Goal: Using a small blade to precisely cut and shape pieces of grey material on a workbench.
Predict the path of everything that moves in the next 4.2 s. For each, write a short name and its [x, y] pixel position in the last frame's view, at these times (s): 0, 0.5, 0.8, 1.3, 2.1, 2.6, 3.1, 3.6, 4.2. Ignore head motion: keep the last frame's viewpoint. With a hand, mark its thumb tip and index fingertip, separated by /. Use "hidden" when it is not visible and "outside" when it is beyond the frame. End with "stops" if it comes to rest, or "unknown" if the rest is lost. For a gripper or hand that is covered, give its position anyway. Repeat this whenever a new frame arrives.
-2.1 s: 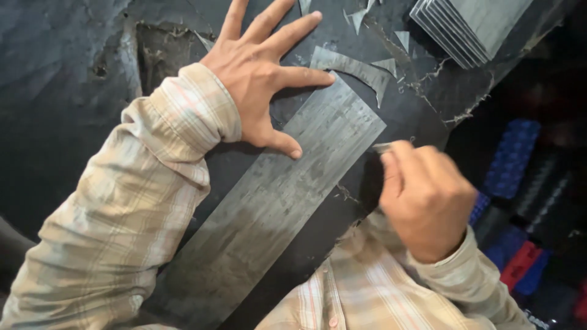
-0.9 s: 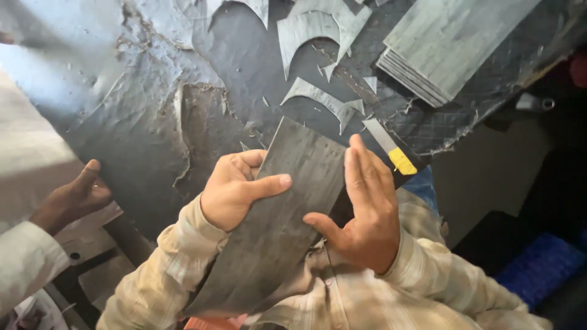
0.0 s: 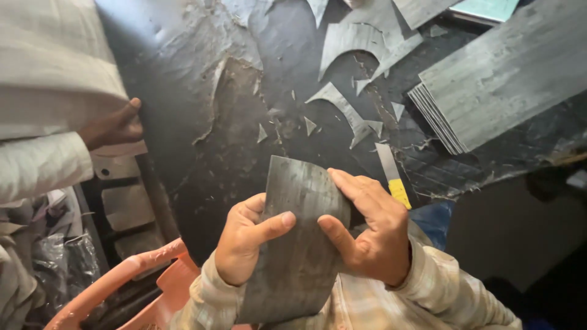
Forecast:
long grey strip: [295, 240] [294, 228] [286, 218] [275, 201] [272, 206] [272, 218] [286, 218] [281, 227] [283, 233]
left hand: [289, 216]/[300, 200] [296, 209]/[301, 199] [294, 199]/[301, 189] [293, 177]/[302, 174] [288, 190]/[299, 195] [287, 207]/[295, 209] [291, 206]/[302, 204] [295, 215]/[296, 218] [297, 219]/[298, 221]
right hand: [319, 217]/[339, 171] [314, 219]/[344, 169] [312, 207]/[335, 171] [308, 179]/[339, 133] [297, 188]/[317, 150] [286, 201]/[300, 149] [313, 196]/[321, 174] [298, 201]/[305, 159] [300, 207]/[308, 175]

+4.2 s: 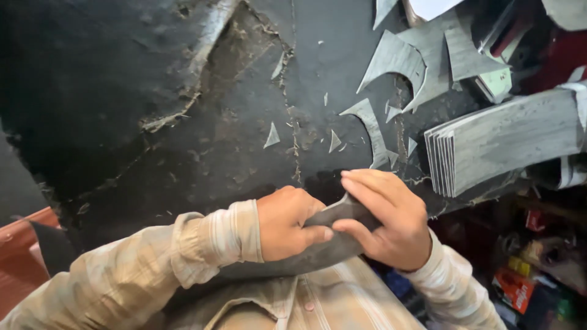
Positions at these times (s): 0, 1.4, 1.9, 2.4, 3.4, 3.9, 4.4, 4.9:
long grey strip: [312, 255] [311, 245] [331, 241] [325, 244] [298, 257] [271, 265] [282, 254] [298, 246]
left hand: [326, 235]/[313, 231] [321, 231]/[303, 228] [323, 240]/[308, 239] [324, 230]/[313, 226] [323, 219]/[308, 213] [330, 204]/[308, 214] [329, 194]/[305, 205] [329, 214]/[305, 214]
right hand: [331, 223]/[342, 185] [331, 222]/[336, 187] [335, 229]/[342, 214] [355, 206]/[350, 190] [344, 200]/[340, 187] [355, 206]/[343, 193] [353, 204]/[353, 199] [356, 176]/[358, 182]

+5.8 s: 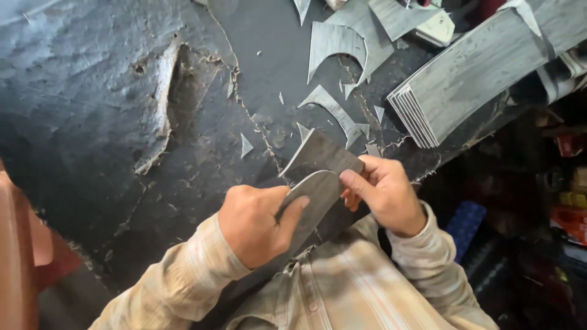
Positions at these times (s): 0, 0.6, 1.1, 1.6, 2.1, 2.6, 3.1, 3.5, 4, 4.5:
long grey strip: [293, 234] [250, 225] [258, 217] [263, 225] [272, 225] [271, 238] [260, 248] [283, 244] [272, 258] [271, 247]
small blade with yellow tape: [373, 150] [380, 163] [385, 173] [384, 167] [352, 177] [379, 119] [353, 178] [279, 196] [305, 146] [275, 188]
arch-shaped grey offcut: [326, 154] [394, 128] [379, 99] stops
left hand: [307, 209]/[284, 221] [260, 203]/[256, 209] [260, 138]/[269, 147] [284, 161]/[285, 162] [293, 170]/[299, 169] [308, 203]/[313, 198] [293, 186]/[284, 189] [279, 202]/[270, 209] [286, 208]/[272, 214] [284, 200]/[268, 206]
right hand: [345, 173]/[346, 185] [372, 164]/[378, 185] [380, 184]/[398, 171] [381, 174]/[391, 179] [339, 175]/[351, 181] [366, 134]/[373, 138] [351, 185]/[357, 185] [315, 214]/[306, 198] [333, 159]/[333, 148] [309, 211]/[299, 195]

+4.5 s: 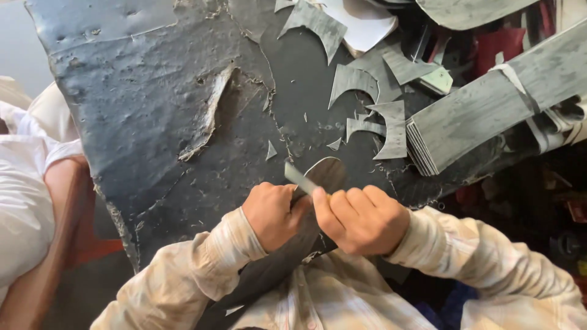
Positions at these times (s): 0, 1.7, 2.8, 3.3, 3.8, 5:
long grey strip: [293, 246] [363, 243] outside [263, 283] [244, 264] [266, 264]
small blade with yellow tape: [304, 181] hidden hidden [494, 175] [345, 172] [329, 179]
left hand: [309, 204]/[294, 210] [158, 322]/[140, 311] [284, 159]/[273, 136] [307, 221]/[282, 198] [302, 211]/[296, 181] [306, 223]/[310, 192]
right hand: [330, 204]/[323, 188] outside unknown

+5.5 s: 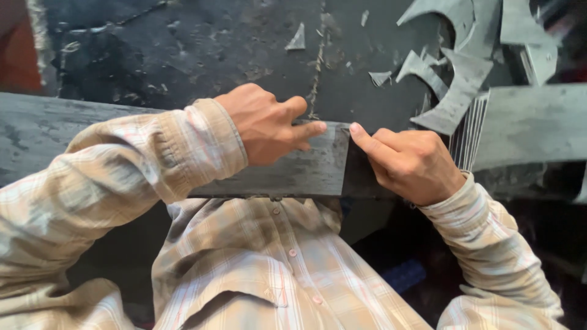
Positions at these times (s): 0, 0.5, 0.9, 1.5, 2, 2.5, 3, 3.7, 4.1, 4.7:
long grey strip: [238, 176] [249, 173] [242, 174] [240, 176] [260, 181] [249, 205] [263, 178] [311, 151] [312, 152] [314, 157]
small blade with yellow tape: [349, 131] [347, 132] [348, 133] [381, 130] [371, 136] [415, 126] stops
left hand: [301, 156]/[322, 127] [305, 151]/[324, 125] [306, 149]/[322, 124] [305, 152]/[327, 129] [309, 151]/[305, 114] [314, 151]/[311, 121] [323, 127]/[320, 132] [319, 132]/[321, 134] [322, 134]/[319, 142] [311, 155]/[304, 161]
right hand: [376, 153]/[351, 127] [368, 161]/[360, 134] [363, 161]/[363, 137] [391, 152]/[403, 138] [386, 156]/[399, 138] [356, 150]/[365, 124] [330, 150]/[341, 99] [333, 137]/[339, 119] [331, 128]/[331, 103] [316, 145]/[318, 119]

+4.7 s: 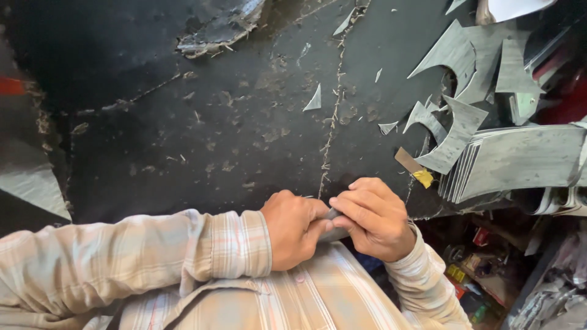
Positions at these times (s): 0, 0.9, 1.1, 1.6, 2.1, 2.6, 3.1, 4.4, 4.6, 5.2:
long grey strip: [330, 231] [333, 232] [327, 239] [318, 256] [302, 257] [316, 242] [306, 246] [286, 216] [281, 218] [290, 232]
small blade with yellow tape: [414, 167] [414, 167] [414, 167] [414, 167] [414, 167] [397, 168] [332, 205] [398, 180] [391, 182] [367, 148]
left hand: [326, 227]/[318, 229] [330, 223]/[326, 221] [331, 220]/[324, 221] [334, 218]/[327, 216] [338, 215]/[324, 211] [332, 229]/[305, 229] [330, 223]/[303, 225] [329, 164]/[305, 158] [344, 149]/[340, 111] [335, 188]/[369, 165]
right hand: [331, 218]/[336, 198] [352, 214]/[354, 209] [350, 225]/[351, 217] [348, 219]/[353, 227] [358, 246]/[370, 250] [419, 194]/[425, 193] [350, 254]/[362, 244] [425, 235]/[435, 215] [412, 212]/[426, 201] [395, 181]/[405, 162]

